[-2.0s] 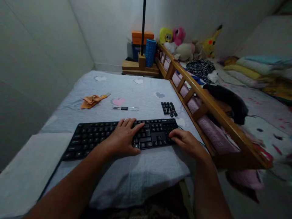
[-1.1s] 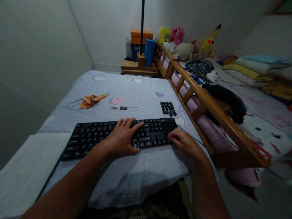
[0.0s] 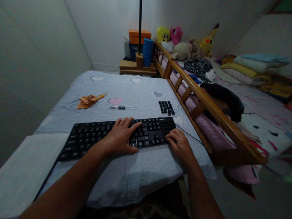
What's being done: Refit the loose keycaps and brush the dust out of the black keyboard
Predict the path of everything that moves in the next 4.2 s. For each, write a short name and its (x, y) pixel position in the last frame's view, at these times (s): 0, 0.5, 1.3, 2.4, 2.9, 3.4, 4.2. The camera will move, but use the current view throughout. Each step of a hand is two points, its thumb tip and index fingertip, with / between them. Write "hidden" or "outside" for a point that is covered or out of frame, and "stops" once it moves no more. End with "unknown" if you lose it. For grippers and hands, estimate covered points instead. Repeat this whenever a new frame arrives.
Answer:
black keycap: (169, 114) (169, 114) (169, 114) (170, 114) (169, 114) (170, 112) (176, 134)
right hand: (168, 137)/(165, 140) (168, 137)/(165, 140) (169, 137)/(167, 136) (172, 113)/(172, 113) (171, 113)/(171, 113) (173, 113)/(169, 110) (177, 135)/(174, 134)

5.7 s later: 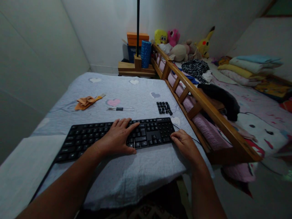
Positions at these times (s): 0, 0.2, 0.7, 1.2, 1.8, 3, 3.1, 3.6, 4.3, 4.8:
black keycap: hidden hidden hidden hidden hidden (162, 111) (162, 111) (161, 112) (164, 132) (163, 134)
right hand: (173, 137)/(169, 139) (172, 136)/(169, 139) (172, 136)/(170, 139) (172, 137)/(171, 140) (174, 137)/(174, 137) (162, 111)/(160, 111) (162, 112)/(160, 110) (162, 113)/(160, 113) (166, 133)/(162, 132) (165, 134)/(162, 135)

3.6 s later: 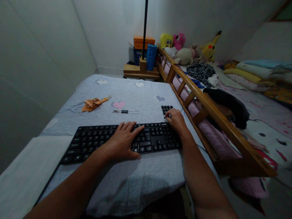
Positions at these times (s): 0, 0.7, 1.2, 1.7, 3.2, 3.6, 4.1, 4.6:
black keycap: (166, 117) (169, 137) (168, 139) (166, 139) (166, 140) (167, 140) hidden hidden
right hand: (166, 118)/(165, 118) (171, 138)/(167, 137) (170, 140)/(167, 141) (168, 139)/(164, 141) (168, 139)/(165, 142) (168, 139)/(166, 141) (170, 139)/(169, 139) (174, 134)/(171, 134)

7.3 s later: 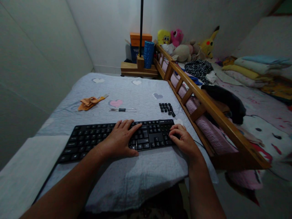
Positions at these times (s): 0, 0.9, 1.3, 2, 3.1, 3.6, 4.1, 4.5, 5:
right hand: (170, 135)/(169, 138) (169, 134)/(168, 137) (169, 135)/(168, 137) (169, 135)/(167, 137) (170, 134)/(168, 138) (170, 134)/(170, 137) (171, 135)/(169, 135) (178, 119)/(175, 120) (172, 113)/(170, 111)

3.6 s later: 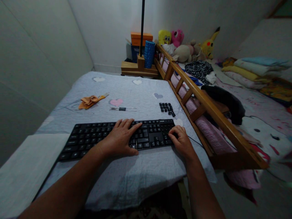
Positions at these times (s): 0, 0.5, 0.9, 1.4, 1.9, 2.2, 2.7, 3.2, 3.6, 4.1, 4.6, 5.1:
black keycap: hidden hidden hidden (170, 112) (170, 113) (170, 113) (175, 121) (175, 133) stops
left hand: (135, 152)/(140, 124) (136, 152)/(141, 124) (135, 152)/(141, 124) (136, 153)/(141, 124) (135, 152)/(140, 124) (135, 152)/(141, 124) (135, 152)/(140, 124) (136, 152)/(140, 124) (128, 156)/(133, 123) (103, 121)/(100, 113) (91, 119)/(91, 117) (91, 120)/(92, 119)
right hand: (170, 134)/(170, 136) (170, 135)/(169, 134) (177, 119)/(175, 120) (172, 112)/(170, 111) (170, 114)/(169, 114) (171, 114)/(170, 115) (175, 122)/(174, 121) (175, 134)/(174, 133) (175, 135)/(174, 136) stops

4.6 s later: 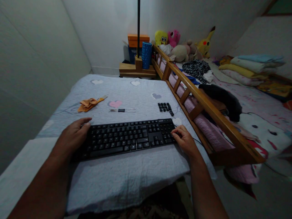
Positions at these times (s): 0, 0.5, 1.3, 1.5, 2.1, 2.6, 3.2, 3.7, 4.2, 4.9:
right hand: (173, 133)/(171, 135) (173, 133)/(172, 135) (173, 131)/(172, 132) (173, 131)/(172, 133) (172, 131)/(171, 133) (171, 130)/(171, 134) (173, 131)/(173, 129) (173, 132)/(172, 130) (173, 132)/(172, 131) (172, 111)/(174, 112)

